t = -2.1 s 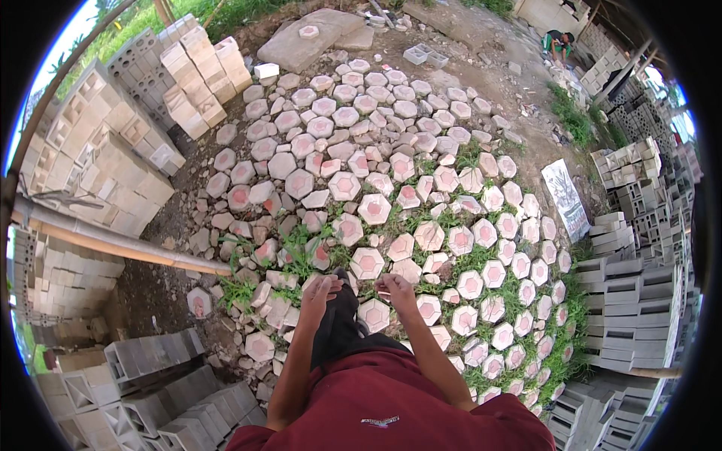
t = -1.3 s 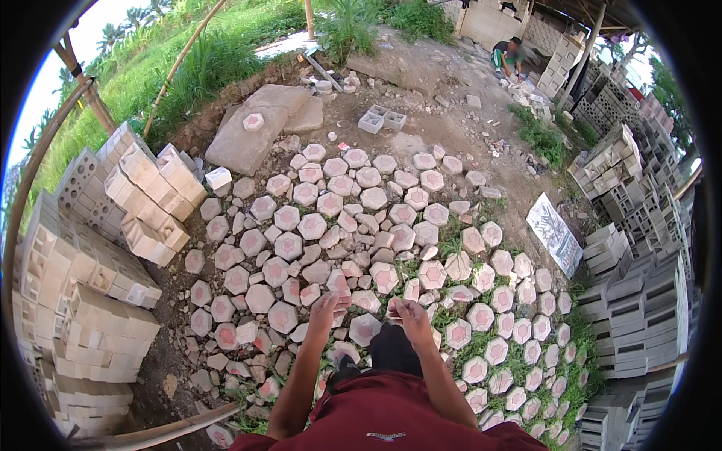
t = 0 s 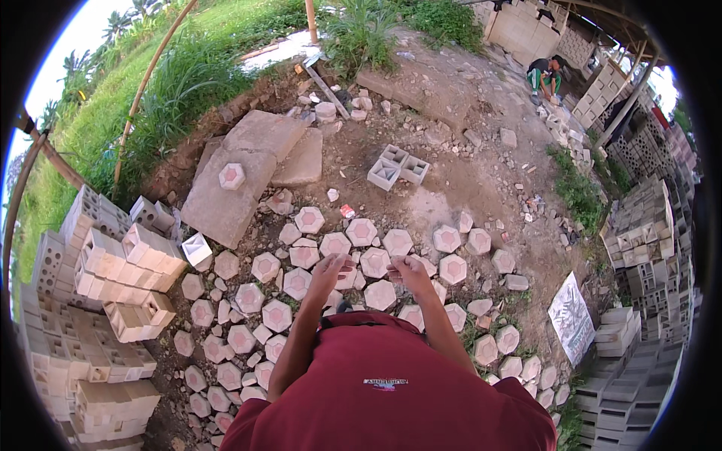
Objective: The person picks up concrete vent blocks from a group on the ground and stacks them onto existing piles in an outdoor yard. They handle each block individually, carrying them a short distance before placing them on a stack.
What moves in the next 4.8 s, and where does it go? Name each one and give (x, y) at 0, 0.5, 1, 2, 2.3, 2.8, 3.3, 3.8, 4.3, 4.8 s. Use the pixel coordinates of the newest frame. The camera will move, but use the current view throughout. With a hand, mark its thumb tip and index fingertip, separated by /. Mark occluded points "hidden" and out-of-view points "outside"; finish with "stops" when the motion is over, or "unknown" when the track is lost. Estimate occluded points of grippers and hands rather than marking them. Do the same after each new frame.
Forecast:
gray square concrete vent block with triangular pattern: (384, 174) (384, 174) (384, 174) (384, 174) (384, 174) (385, 176) (394, 165) (400, 103) (398, 107) (413, 111)
left hand: (341, 257)/(349, 260) (335, 199)/(339, 206) (359, 144)/(356, 150) (368, 137)/(370, 131) (378, 154)/(382, 147) (379, 173)/(385, 168) (385, 156)/(386, 153) (391, 104)/(398, 111) (404, 89)/(406, 98) (430, 96)/(427, 109)
right hand: (396, 260)/(392, 265) (381, 203)/(380, 209) (379, 150)/(383, 152) (382, 140)/(390, 141) (381, 153)/(392, 151) (380, 179)/(386, 176) (385, 166)/(394, 167) (392, 90)/(401, 95) (411, 121)/(408, 126) (414, 124)/(420, 130)

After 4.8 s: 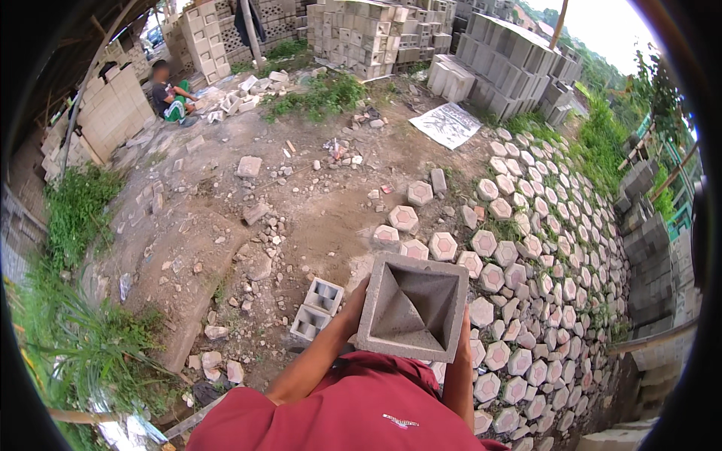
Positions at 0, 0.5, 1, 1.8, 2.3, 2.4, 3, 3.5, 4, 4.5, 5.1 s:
gray square concrete vent block with triangular pattern: (413, 307) (474, 275) (508, 242) (585, 202) (608, 189) (613, 184) (625, 184) (645, 192) (646, 202) (658, 192) (662, 213)
left hand: (370, 276)/(388, 282) (458, 231)/(465, 246) (502, 203)/(503, 221) (579, 172)/(580, 188) (601, 169)/(602, 181) (606, 165)/(607, 176) (619, 163)/(624, 175) (639, 176)/(640, 189) (643, 190)/(644, 201) unknown
right hand: (466, 300)/(445, 293) (516, 288)/(502, 280) (538, 265)/(527, 261) (604, 220)/(591, 219) (626, 201)/(616, 204) (630, 195)/(620, 197) unknown

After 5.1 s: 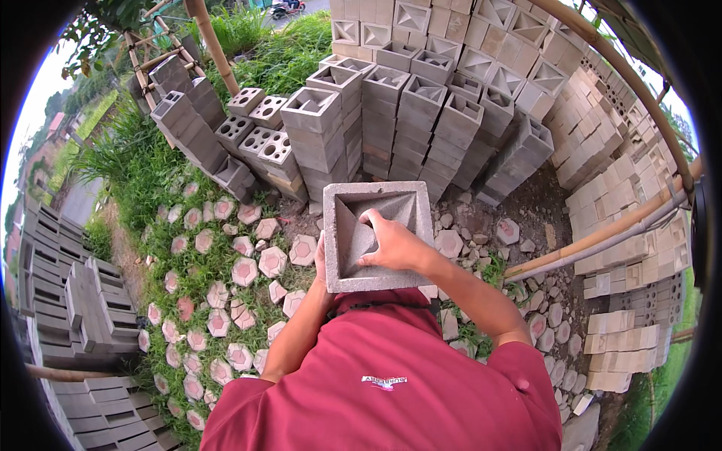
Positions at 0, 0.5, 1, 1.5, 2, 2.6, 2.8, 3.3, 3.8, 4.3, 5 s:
gray square concrete vent block with triangular pattern: (378, 235) (384, 157) (344, 94) (338, 90) (360, 73) (371, 60) (368, 58) (361, 60) (359, 60) stops
left hand: (327, 231)/(351, 224) (344, 154)/(363, 153) (320, 97)/(333, 95) (323, 85)/(328, 85) (349, 72)/(348, 72) (328, 54)/(331, 62) (332, 58)/(338, 69) stops
right hand: (361, 259)/(367, 221) (369, 165)/(383, 143) (332, 100)/(348, 90) (339, 90)/(353, 90) (367, 74)/(378, 74) (369, 53)/(378, 52) (364, 51)/(373, 50) (356, 55)/(367, 54) stops

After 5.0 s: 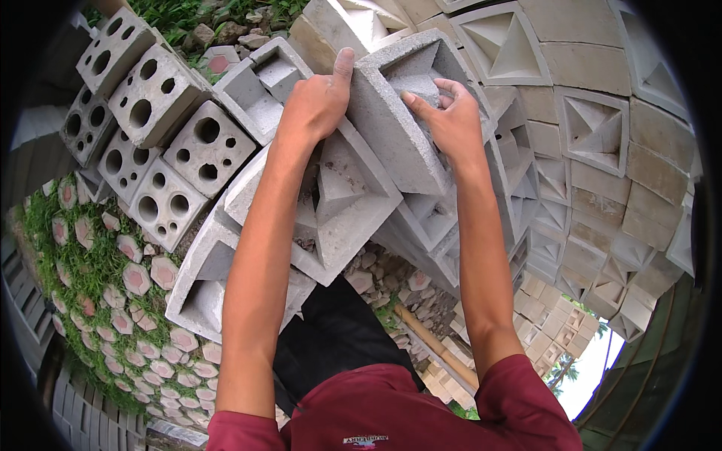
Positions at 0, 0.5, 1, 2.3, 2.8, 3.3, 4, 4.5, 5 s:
gray square concrete vent block with triangular pattern: (413, 108) (420, 112) (423, 109) (418, 112) (417, 114) (416, 115) (408, 125) (408, 125) (419, 121)
left hand: (352, 52)/(338, 95) (354, 52)/(335, 83) (365, 47)/(364, 54) (380, 57)/(373, 63) (370, 56)/(364, 61) (380, 47)/(371, 52) (298, 157)/(308, 99) (312, 148)/(325, 93) (377, 83)/(361, 57)
right hand: (408, 97)/(441, 83) (468, 140)/(481, 142) (450, 145)/(452, 137) (446, 153)/(451, 140) (447, 154)/(452, 140) (464, 169)/(449, 144) (386, 209)/(393, 188) (380, 199)/(390, 183) (419, 191)/(416, 168)

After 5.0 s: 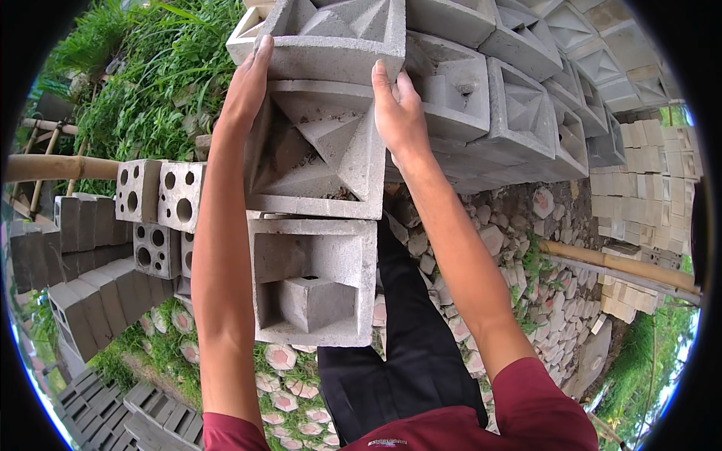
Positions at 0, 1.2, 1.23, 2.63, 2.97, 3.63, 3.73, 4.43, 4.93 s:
left hand: (269, 40)/(266, 44) (236, 226)/(248, 217) (236, 224)/(247, 216) (248, 246)/(259, 227) (249, 249)/(266, 232) (229, 410)/(237, 380) (246, 434)/(254, 409) outside outside
right hand: (382, 66)/(385, 65) (382, 236)/(365, 216) (382, 235)/(365, 214) (381, 283)/(376, 254) (393, 278)/(380, 252) (366, 433)/(378, 413) outside/(367, 439) outside outside

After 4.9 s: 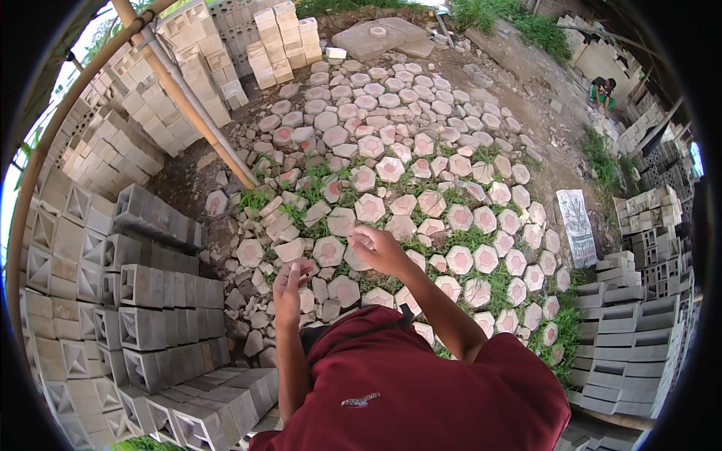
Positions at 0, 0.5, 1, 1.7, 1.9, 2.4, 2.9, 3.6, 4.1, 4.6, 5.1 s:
left hand: (293, 268)/(305, 264) (343, 168)/(353, 172) (353, 75)/(359, 82) (405, 48)/(404, 53) (416, 52)/(414, 56) (438, 45)/(434, 48) (448, 35)/(446, 37) (466, 28)/(464, 31) (475, 23)/(474, 26) (485, 30)/(484, 33) (485, 47)/(483, 49)
right hand: (353, 245)/(353, 235) (385, 179)/(386, 181) (390, 90)/(391, 93) (418, 54)/(423, 58) (426, 60)/(431, 66) (443, 46)/(446, 50) (459, 38)/(460, 40) (474, 31)/(474, 34) (484, 26)/(484, 28) (493, 36)/(493, 39) (491, 53)/(492, 57)

